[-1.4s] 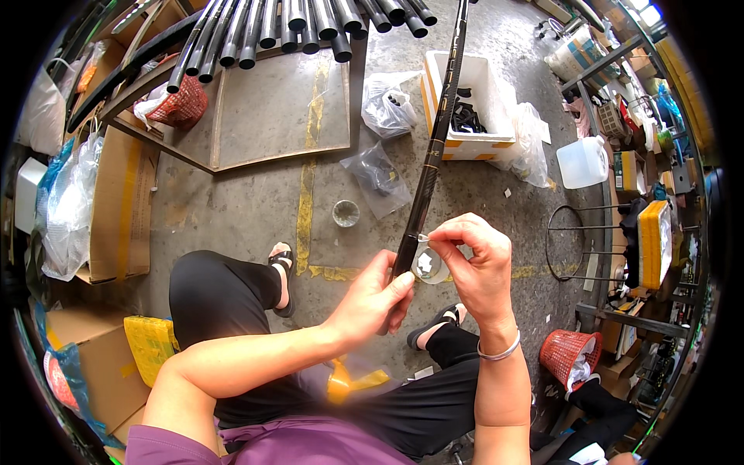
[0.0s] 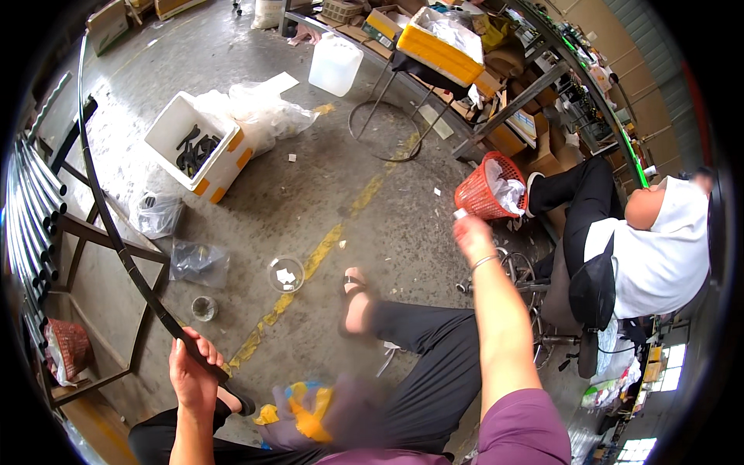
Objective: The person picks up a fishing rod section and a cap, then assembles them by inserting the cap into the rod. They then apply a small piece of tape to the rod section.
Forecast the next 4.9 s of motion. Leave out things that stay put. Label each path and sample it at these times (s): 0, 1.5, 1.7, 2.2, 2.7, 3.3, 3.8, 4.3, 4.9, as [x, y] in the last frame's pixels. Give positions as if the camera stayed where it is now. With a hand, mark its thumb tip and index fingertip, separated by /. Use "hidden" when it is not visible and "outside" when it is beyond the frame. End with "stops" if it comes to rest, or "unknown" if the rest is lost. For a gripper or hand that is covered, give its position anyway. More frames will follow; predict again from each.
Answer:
black fishing rod section with gold lettering: [114, 236] [99, 261] [91, 274] [100, 296] [142, 293] [92, 312] [114, 300] [104, 310] [107, 311]
left hand: [177, 339]/[193, 335] [60, 238]/[86, 204] [52, 244]/[79, 212] [50, 257]/[65, 248] [89, 244]/[114, 242] [50, 262]/[67, 256] unknown
right hand: [461, 219]/[463, 218] [257, 390]/[249, 392] [252, 394]/[247, 398] [223, 371]/[208, 356] [197, 304]/[194, 298] [247, 402]/[246, 430] [238, 395]/[248, 421] [238, 392]/[247, 421] [233, 388]/[244, 420]

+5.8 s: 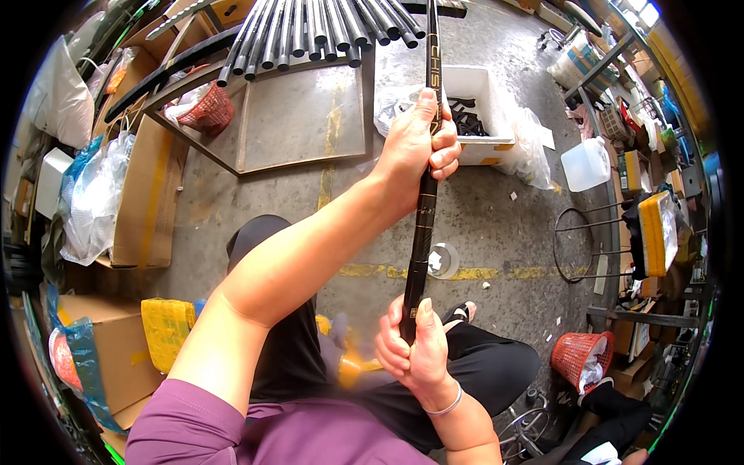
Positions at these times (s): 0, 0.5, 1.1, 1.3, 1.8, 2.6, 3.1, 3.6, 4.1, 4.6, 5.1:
black fishing rod section with gold lettering: [430, 160] [432, 160] [436, 163] [435, 160] [428, 157] [437, 144] [433, 217] [439, 229] [429, 225] [425, 228] [421, 210]
left hand: [429, 91]/[448, 115] [430, 96]/[454, 119] [434, 99]/[462, 123] [430, 96]/[461, 120] [420, 88]/[448, 119] [421, 114]/[474, 139] [427, 175]/[461, 189] [423, 164]/[463, 181] [415, 159]/[457, 172] [424, 160]/[459, 170] [408, 126]/[451, 138]

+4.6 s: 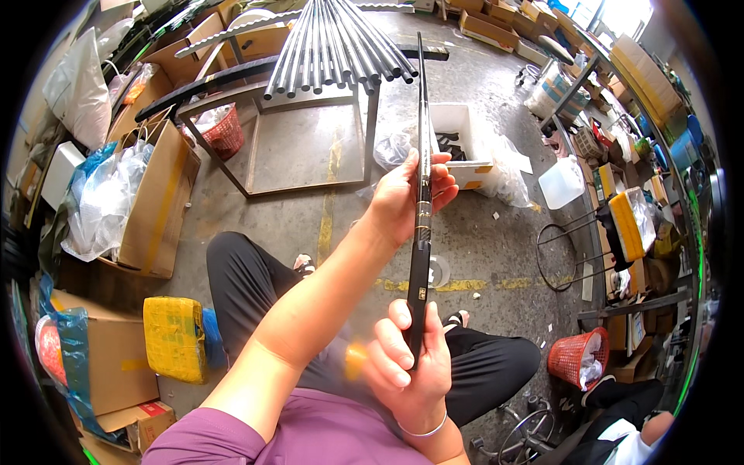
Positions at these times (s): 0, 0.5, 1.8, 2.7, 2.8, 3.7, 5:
left hand: [420, 151]/[444, 159] [407, 134]/[437, 139] [417, 136]/[428, 153] [412, 137]/[432, 154] [411, 137]/[431, 154] [419, 137]/[430, 155] [409, 135]/[424, 156]
right hand: [437, 302]/[409, 322] [431, 299]/[406, 318] [428, 293]/[394, 318] [426, 291]/[399, 313] [426, 291]/[400, 313] [429, 292]/[399, 316] [420, 287]/[394, 311]

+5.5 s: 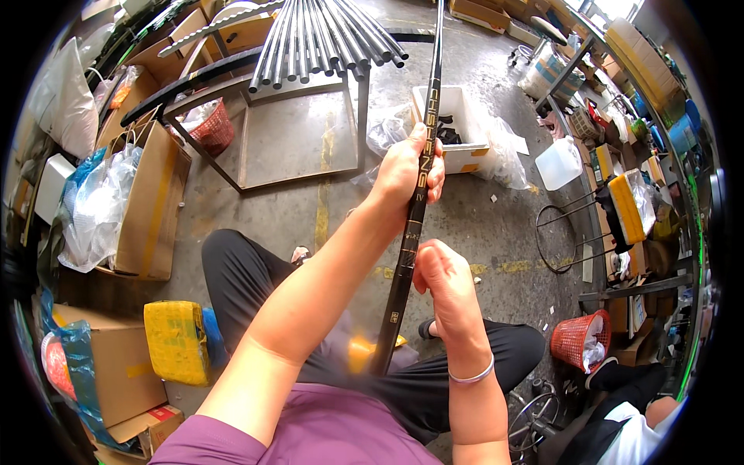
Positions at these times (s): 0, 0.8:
black fishing rod section with gold lettering: [425, 165] [411, 160]
left hand: [420, 124]/[439, 151] [408, 113]/[434, 136]
right hand: [418, 251]/[412, 264] [431, 277]/[431, 264]

